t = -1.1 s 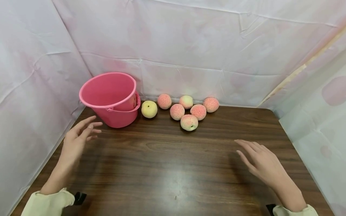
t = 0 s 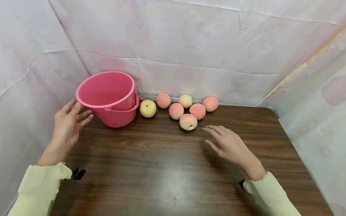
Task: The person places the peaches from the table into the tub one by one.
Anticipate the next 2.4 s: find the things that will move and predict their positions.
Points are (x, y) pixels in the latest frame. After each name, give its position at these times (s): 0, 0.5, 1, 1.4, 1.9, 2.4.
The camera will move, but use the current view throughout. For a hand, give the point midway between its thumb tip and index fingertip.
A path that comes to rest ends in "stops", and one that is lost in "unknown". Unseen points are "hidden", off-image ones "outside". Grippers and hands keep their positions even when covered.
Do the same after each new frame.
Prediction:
pink plastic bucket: (109, 99) (109, 99) (109, 101) (110, 105) (111, 111) (114, 119)
left hand: (74, 100) (76, 98) (76, 101) (76, 106) (75, 114) (77, 122)
right hand: (204, 136) (201, 133) (199, 130) (195, 128) (191, 126) (189, 125)

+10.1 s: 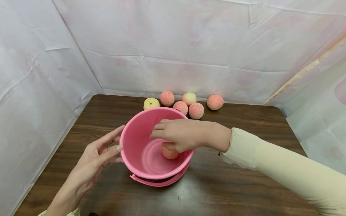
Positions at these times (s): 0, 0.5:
right hand: (156, 144) (169, 124)

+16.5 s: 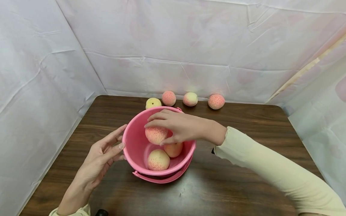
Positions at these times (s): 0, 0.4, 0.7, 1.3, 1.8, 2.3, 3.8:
pink speckled peach: (156, 133) (155, 139) (155, 142) stops
right hand: (153, 138) (151, 144) (150, 147) (160, 145) (152, 146) (149, 123) (155, 106)

